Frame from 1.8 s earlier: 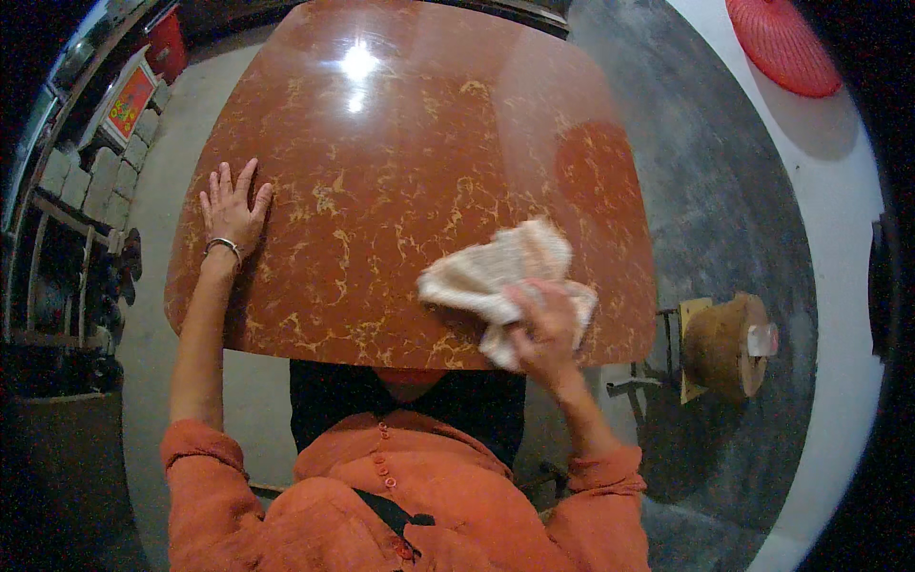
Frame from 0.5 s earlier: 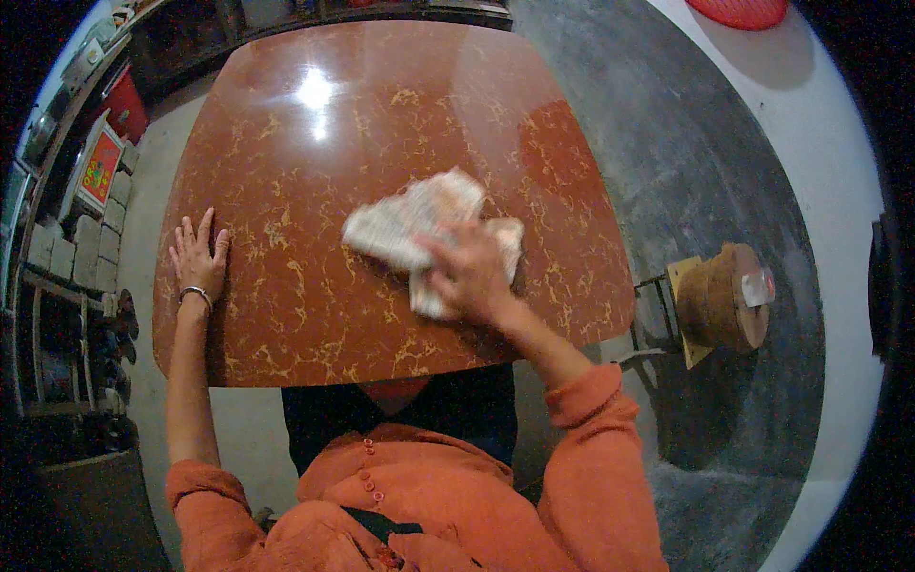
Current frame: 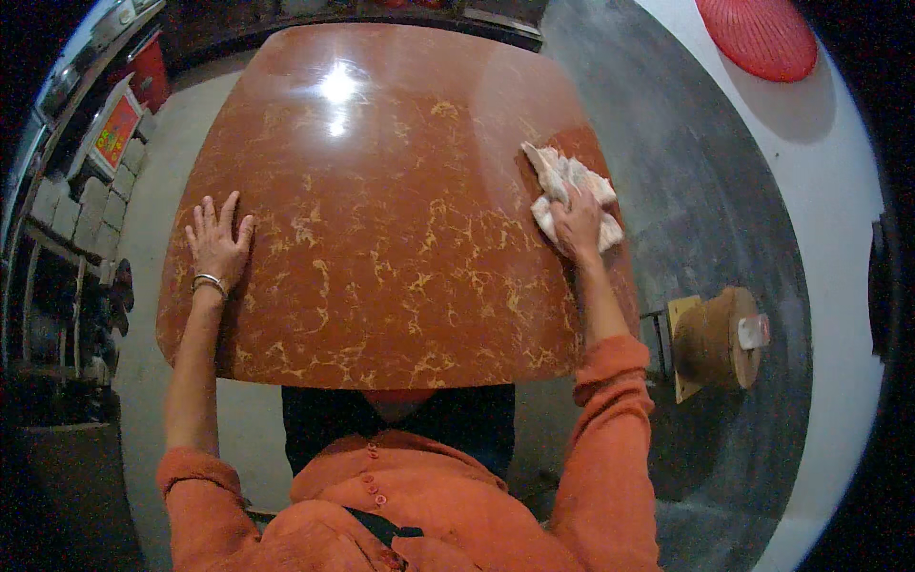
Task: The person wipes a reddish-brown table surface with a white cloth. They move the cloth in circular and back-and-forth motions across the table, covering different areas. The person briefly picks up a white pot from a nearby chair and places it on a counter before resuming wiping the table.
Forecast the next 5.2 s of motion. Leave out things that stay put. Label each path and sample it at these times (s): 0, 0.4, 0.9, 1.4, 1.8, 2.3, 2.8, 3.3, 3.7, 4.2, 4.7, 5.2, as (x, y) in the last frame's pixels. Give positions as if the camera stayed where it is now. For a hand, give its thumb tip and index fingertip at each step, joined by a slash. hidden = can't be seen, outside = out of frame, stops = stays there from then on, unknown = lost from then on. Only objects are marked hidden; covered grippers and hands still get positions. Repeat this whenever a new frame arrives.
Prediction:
white and peach cloth: (572, 197) (393, 262) (430, 130) (388, 240) (360, 187) (511, 255) (456, 311) (560, 230) (556, 296) (458, 244) (539, 215) (426, 309)
right hand: (555, 204)/(565, 183) (418, 296)/(388, 265) (412, 150)/(414, 124) (413, 265)/(386, 237) (362, 217)/(345, 186) (517, 284)/(508, 250) (472, 349)/(448, 316) (538, 249)/(547, 221) (551, 326)/(555, 290) (451, 284)/(447, 246) (516, 233)/(524, 205) (443, 356)/(421, 322)

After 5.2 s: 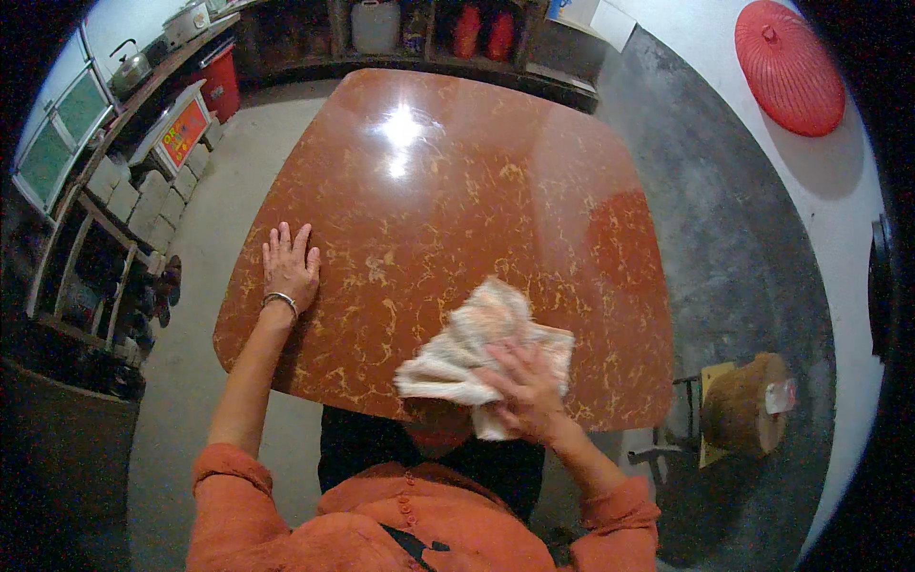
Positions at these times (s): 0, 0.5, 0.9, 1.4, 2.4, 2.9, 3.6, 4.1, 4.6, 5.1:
white and peach cloth: (488, 356) (504, 236) (489, 360) (487, 249) (440, 279) (417, 293) (359, 306) (287, 263) (259, 298) (279, 324)
left hand: (311, 249)/(302, 225) (318, 246)/(308, 221) (312, 253)/(304, 228) (314, 248)/(305, 222) (388, 275)/(384, 233) (447, 333)/(445, 298) (380, 356)/(381, 323) (324, 285)/(307, 258) (288, 311)/(270, 291) (311, 359)/(298, 332)
right hand: (495, 402)/(480, 367) (485, 259)/(490, 229) (496, 406)/(483, 369) (463, 275)/(468, 241) (561, 244)/(571, 225) (583, 255)/(586, 245) (582, 255)/(581, 246) stops

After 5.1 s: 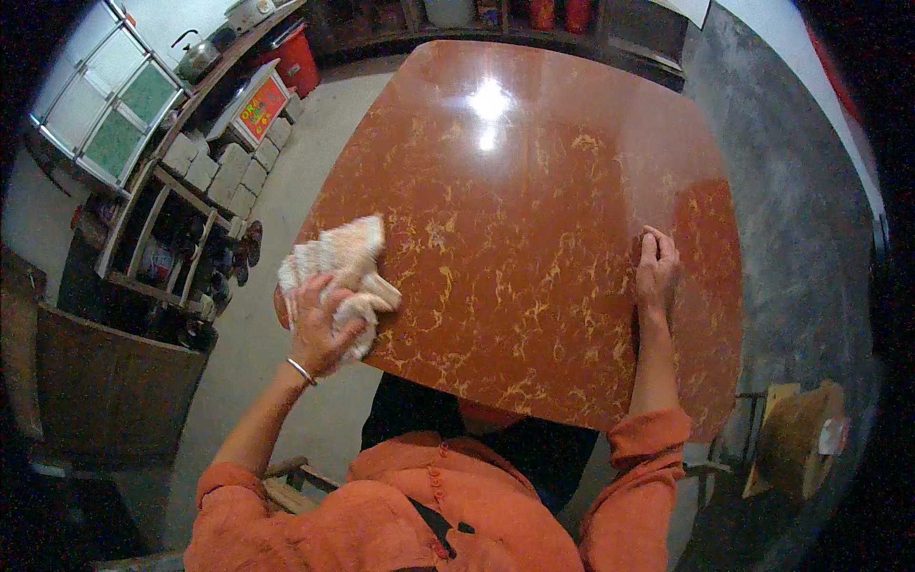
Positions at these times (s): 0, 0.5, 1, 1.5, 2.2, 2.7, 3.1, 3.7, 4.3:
white and peach cloth: (336, 283) (455, 299) (394, 198) (429, 289) (447, 319) (522, 290) (437, 264) (475, 331) (533, 323)
left hand: (364, 319)/(353, 292) (470, 352)/(472, 313) (429, 213)/(418, 189) (430, 338)/(434, 305) (439, 375)/(450, 344) (521, 347)/(535, 312) (440, 315)/(448, 280) (460, 387)/(473, 358) (519, 381)/(534, 351)

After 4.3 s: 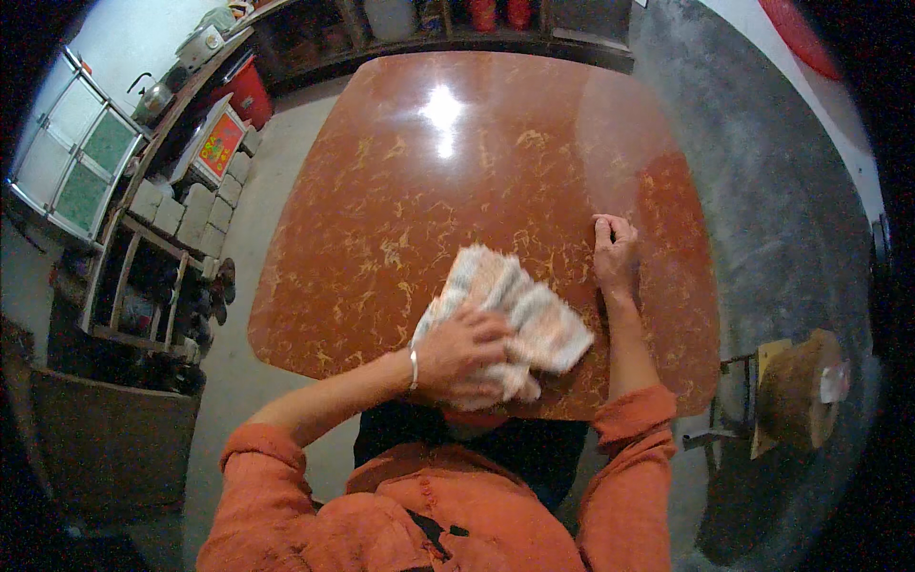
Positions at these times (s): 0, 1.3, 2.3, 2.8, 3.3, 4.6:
white and peach cloth: (497, 325) (441, 260) (492, 328) (413, 226) (419, 311) (475, 270)
left hand: (492, 384)/(501, 352) (464, 305)/(465, 270) (488, 388)/(499, 356) (441, 247)/(437, 216) (412, 366)/(419, 337) (487, 320)/(494, 286)

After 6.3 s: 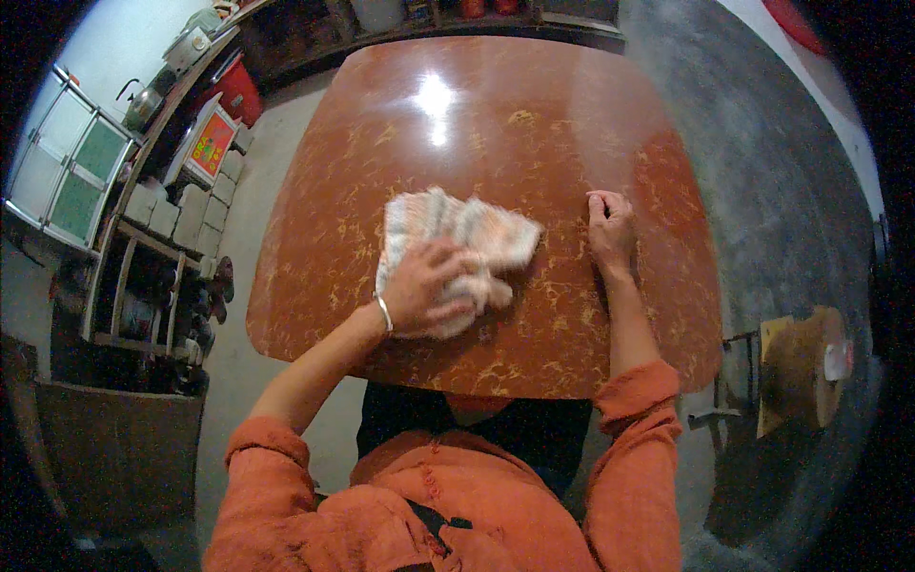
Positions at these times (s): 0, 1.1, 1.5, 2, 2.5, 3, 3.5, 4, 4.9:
white and peach cloth: (452, 256) (349, 272) (418, 231) (377, 266) (505, 263) (522, 280) (561, 235) (665, 280) (658, 245)
left hand: (464, 304)/(470, 270) (352, 309)/(349, 280) (439, 266)/(439, 228) (380, 305)/(381, 271) (473, 289)/(470, 252) (419, 220)/(403, 195) (433, 225)/(413, 192) (433, 228)/(414, 195) unknown
right hand: (596, 193)/(594, 195) (595, 196)/(593, 197) (599, 195)/(597, 196) (595, 196)/(593, 196) (600, 195)/(597, 192) (495, 305)/(506, 277) (534, 250)/(548, 228) (651, 282)/(662, 269) (637, 240)/(651, 230)

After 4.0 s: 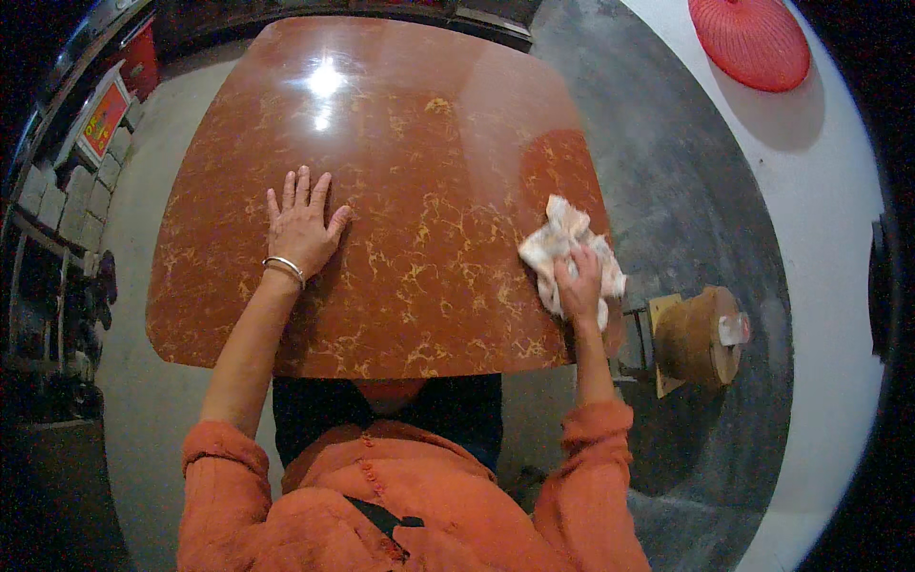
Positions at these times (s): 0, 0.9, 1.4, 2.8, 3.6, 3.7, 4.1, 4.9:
white and peach cloth: (570, 262) (563, 230) (568, 264) (486, 300) (464, 296) (498, 276) (456, 208) (444, 209)
right hand: (558, 263)/(567, 252) (544, 225)/(556, 216) (555, 276)/(563, 259) (478, 333)/(478, 307) (461, 333)/(454, 307) (489, 304)/(488, 280) (429, 222)/(438, 202) (419, 226)/(425, 201)

